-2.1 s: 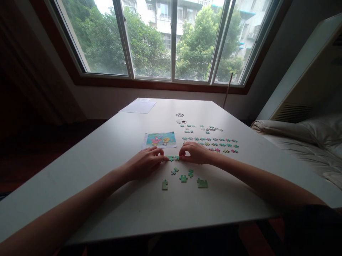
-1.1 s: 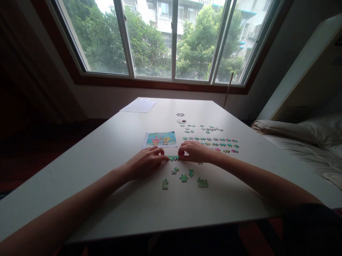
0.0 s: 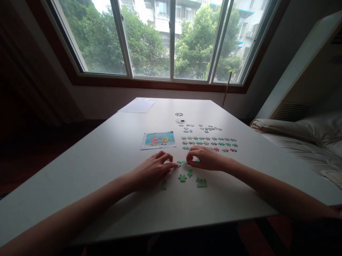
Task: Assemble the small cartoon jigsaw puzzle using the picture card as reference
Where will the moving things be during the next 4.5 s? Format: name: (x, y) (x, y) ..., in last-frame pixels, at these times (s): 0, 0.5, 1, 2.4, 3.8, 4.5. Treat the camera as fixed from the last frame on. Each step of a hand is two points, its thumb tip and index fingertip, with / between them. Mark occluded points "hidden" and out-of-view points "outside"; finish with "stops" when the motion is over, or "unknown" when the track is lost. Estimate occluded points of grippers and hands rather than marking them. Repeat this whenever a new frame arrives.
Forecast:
green knobbed puzzle piece: (182, 178) (182, 178) (182, 178) (177, 173) (180, 161) (180, 162)
left hand: (169, 169)/(179, 167) (171, 170)/(180, 167) (172, 171)/(181, 167) (172, 173)/(180, 170) (179, 163)/(178, 161) (177, 166)/(183, 164)

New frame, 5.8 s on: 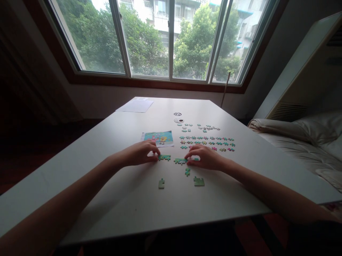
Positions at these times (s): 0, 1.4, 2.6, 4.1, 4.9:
narrow green puzzle piece: (188, 171) (188, 171) (188, 171) (187, 169) (184, 160)
left hand: (157, 159)/(160, 157) (162, 160)/(166, 159) (164, 159)/(171, 160) (162, 157)/(167, 161) (161, 158)/(168, 161)
right hand: (188, 164)/(186, 161) (178, 161)/(178, 158) (192, 159)/(188, 158) (189, 172)/(188, 168) (186, 161)/(186, 159)

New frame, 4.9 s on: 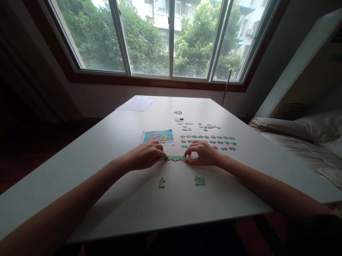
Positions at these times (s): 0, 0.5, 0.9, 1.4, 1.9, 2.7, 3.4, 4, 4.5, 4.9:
left hand: (162, 157)/(168, 161) (162, 157)/(168, 161) (161, 156)/(168, 161) (154, 155)/(158, 158) (154, 159)/(159, 159) stops
right hand: (187, 160)/(186, 158) (185, 157)/(184, 158) (185, 157)/(184, 157) (199, 162)/(197, 158) (196, 161)/(195, 158) stops

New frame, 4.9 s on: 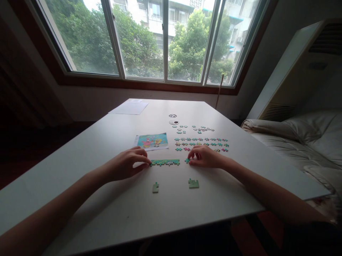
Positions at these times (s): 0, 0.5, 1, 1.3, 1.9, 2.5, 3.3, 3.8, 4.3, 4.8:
teal knobbed puzzle piece: hidden hidden hidden (186, 127) (186, 127) (186, 127) (184, 126) (181, 164) (183, 171) (182, 170)
right hand: (190, 164)/(189, 161) (184, 164)/(184, 162) (184, 164)/(183, 162) (190, 163)/(189, 161) (191, 158)/(190, 155) (185, 126)/(184, 125) (185, 128)/(185, 128) (184, 166)/(185, 164) (189, 170)/(187, 171) (188, 170)/(187, 171)

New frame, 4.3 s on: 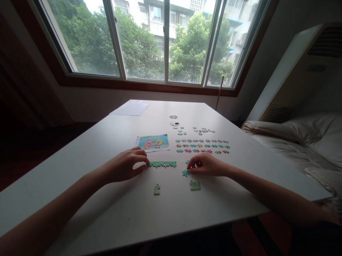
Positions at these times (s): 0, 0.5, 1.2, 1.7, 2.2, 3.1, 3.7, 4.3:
teal knobbed puzzle piece: (185, 173) (185, 172) (179, 159) (178, 164) stops
right hand: (190, 172)/(188, 172) (190, 172)/(189, 173) (184, 160)/(184, 161) (183, 164)/(182, 164) (184, 164)/(178, 166) (192, 163)/(189, 163) (191, 138)/(190, 139) (186, 135)/(186, 133)

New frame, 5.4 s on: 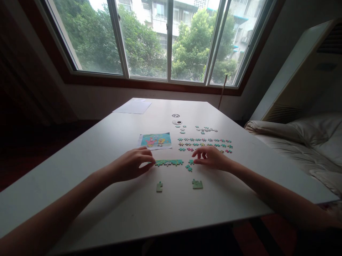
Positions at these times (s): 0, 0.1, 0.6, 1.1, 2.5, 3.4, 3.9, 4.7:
teal-green puzzle piece: (189, 168) (189, 168) (189, 168) (190, 168) (190, 168) (184, 161) stops
left hand: (153, 165)/(156, 167) (156, 168)/(162, 169) (175, 177)/(183, 172) (180, 174)/(189, 170) (167, 166)/(173, 164) (168, 167)/(173, 165) (174, 170)/(181, 165) (172, 167)/(179, 163)
right hand: (194, 163)/(194, 160) (194, 164)/(192, 159) (195, 168)/(193, 166) (195, 169)/(192, 166) (196, 169)/(193, 167) (190, 162)/(189, 160) (190, 162)/(188, 159) (188, 161)/(185, 160)

